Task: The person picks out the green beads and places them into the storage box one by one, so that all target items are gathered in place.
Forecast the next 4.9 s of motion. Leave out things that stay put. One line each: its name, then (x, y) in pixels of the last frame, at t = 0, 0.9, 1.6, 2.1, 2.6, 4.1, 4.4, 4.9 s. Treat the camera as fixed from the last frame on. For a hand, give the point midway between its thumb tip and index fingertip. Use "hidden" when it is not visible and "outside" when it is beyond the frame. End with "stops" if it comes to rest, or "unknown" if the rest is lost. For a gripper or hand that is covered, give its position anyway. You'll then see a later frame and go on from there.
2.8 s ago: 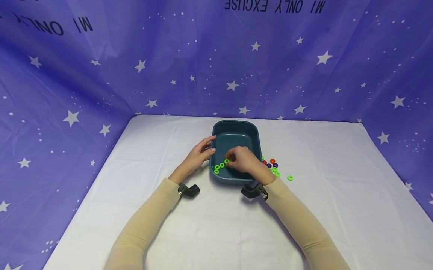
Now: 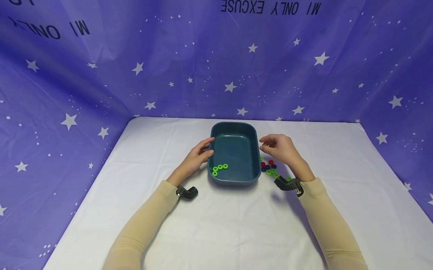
green ring bead: (261, 159) (261, 159) (261, 158) (261, 157) (262, 156) (233, 150) (227, 155) (227, 158)
right hand: (261, 145) (260, 156) (260, 157) (259, 158) (260, 156) (231, 150) (225, 156) (224, 159)

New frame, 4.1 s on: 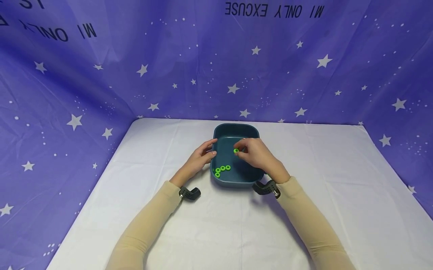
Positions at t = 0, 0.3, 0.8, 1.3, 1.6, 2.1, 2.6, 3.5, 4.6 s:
green ring bead: (236, 151) (230, 156) (230, 160) (230, 162) stops
right hand: (234, 152) (227, 157) (227, 160) (228, 164) (228, 164) (228, 164) (228, 164) (247, 145) (264, 157)

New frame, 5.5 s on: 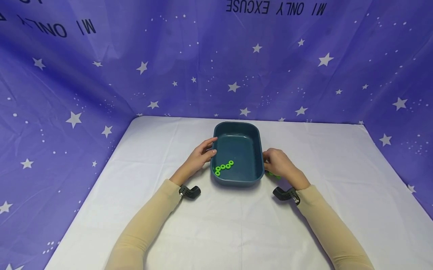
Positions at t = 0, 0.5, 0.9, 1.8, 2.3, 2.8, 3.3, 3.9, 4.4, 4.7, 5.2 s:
green ring bead: (265, 160) (265, 155) (265, 149) (234, 154) (232, 160) (232, 164) (231, 165) stops
right hand: (259, 164) (265, 156) (264, 150) (232, 155) (230, 162) (230, 166) (230, 167) (230, 166) (243, 151) (261, 151) (284, 166)

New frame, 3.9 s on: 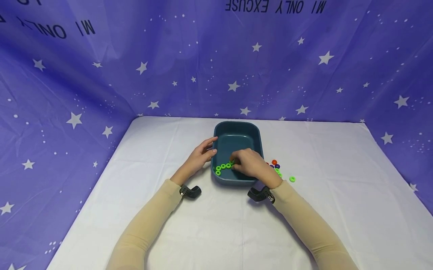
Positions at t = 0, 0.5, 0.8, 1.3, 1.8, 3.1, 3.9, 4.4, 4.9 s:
green ring bead: (292, 179) (292, 179) (292, 179) (292, 179) (292, 179) (292, 178) (285, 165) (269, 152) (251, 151)
right hand: (230, 165) (243, 151) (261, 150) (284, 166) (290, 178) (292, 180) (285, 167) (268, 154) (249, 153)

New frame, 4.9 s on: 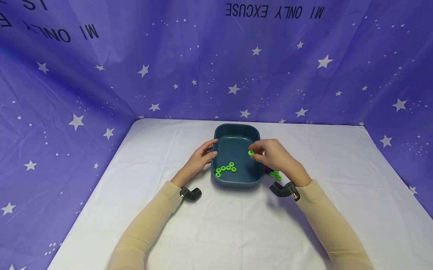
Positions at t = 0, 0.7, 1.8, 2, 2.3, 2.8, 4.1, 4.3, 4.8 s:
green ring bead: (251, 153) (237, 158) (238, 166) stops
right hand: (249, 155) (235, 160) (236, 165) (236, 165) (236, 166) (237, 166) (279, 159) (283, 165) (282, 174)

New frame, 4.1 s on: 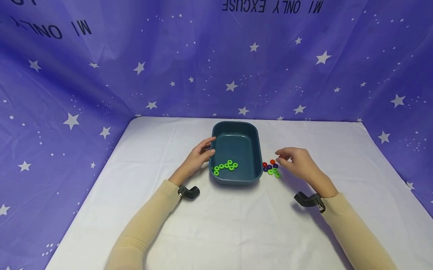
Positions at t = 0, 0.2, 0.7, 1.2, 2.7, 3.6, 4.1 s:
green ring bead: (277, 175) (277, 175) (277, 175) (277, 174) (280, 171) (255, 150) (238, 150)
right hand: (277, 157) (281, 163) (280, 172) (278, 176) (281, 173) (256, 150) (238, 151)

